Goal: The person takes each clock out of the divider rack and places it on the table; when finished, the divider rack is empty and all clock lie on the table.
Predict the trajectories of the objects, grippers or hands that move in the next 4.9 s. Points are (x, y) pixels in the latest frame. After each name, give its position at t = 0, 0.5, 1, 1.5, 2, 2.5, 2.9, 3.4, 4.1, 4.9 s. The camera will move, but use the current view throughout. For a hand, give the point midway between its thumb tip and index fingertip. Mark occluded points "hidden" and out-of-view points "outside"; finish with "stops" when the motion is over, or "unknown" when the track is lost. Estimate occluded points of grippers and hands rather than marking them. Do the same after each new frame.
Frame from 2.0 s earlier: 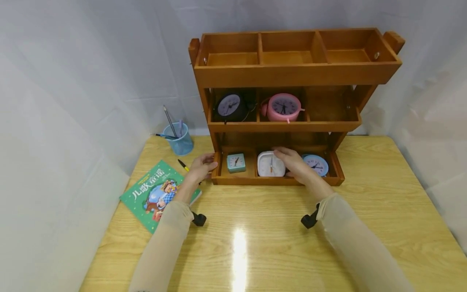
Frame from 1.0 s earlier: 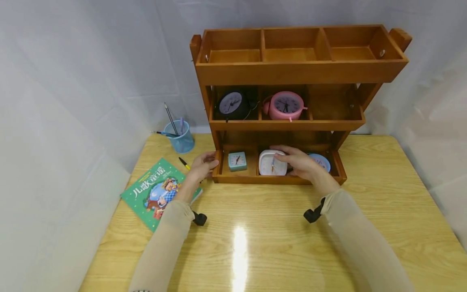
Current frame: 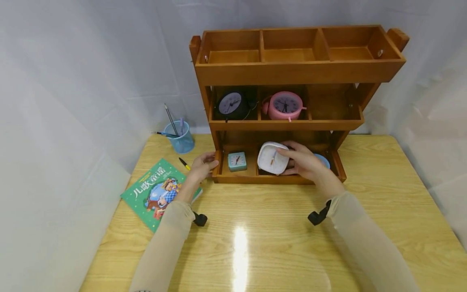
white square alarm clock: (273, 158) (269, 157) (260, 163) (247, 177) (235, 193) (227, 201) stops
right hand: (270, 147) (268, 147) (262, 154) (249, 166) (235, 180) (226, 187) (226, 188) (225, 190) (226, 191) (230, 189)

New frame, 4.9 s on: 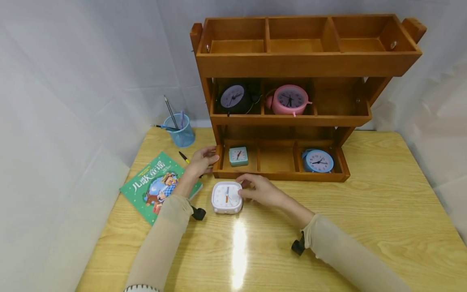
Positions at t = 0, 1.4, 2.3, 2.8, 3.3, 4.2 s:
right hand: (231, 186) (229, 150) (227, 150) (225, 151) (224, 152) (229, 146)

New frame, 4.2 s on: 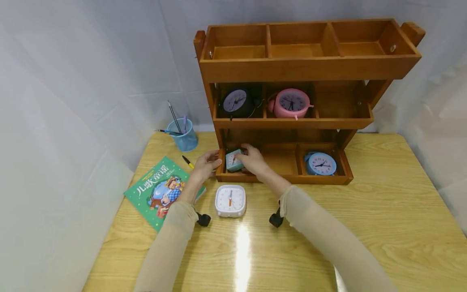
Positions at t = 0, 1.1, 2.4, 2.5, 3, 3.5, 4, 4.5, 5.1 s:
small mint green square clock: (235, 161) (234, 161) (253, 160) (255, 161) (263, 170) (265, 185) (264, 197) stops
right hand: (232, 149) (228, 154) (252, 153) (254, 154) (262, 164) (264, 178) (261, 189) (260, 192) (260, 195)

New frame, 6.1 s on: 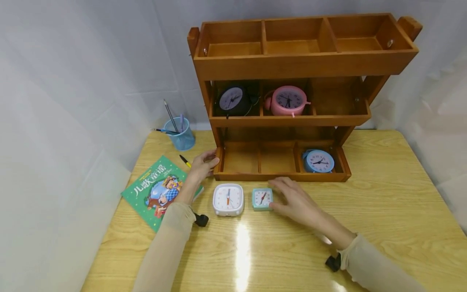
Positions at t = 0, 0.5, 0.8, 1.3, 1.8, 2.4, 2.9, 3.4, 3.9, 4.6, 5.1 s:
right hand: (263, 192) (290, 163) (297, 156) (299, 153) (302, 152) (300, 151) (299, 149) (302, 148) (306, 147) stops

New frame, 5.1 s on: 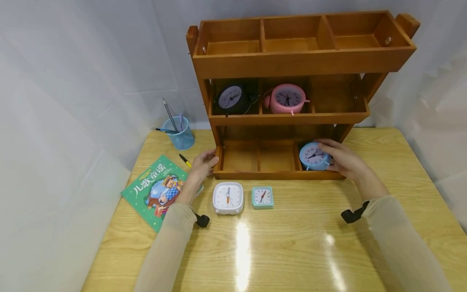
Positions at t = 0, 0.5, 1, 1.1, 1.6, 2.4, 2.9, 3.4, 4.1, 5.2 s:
blue round twin-bell alarm clock: (315, 156) (315, 156) (316, 151) (315, 151) (311, 165) (303, 195) (301, 198) stops
right hand: (307, 144) (308, 143) (313, 140) (313, 141) (309, 153) (299, 181) (296, 184) (292, 186) (291, 187) (294, 184)

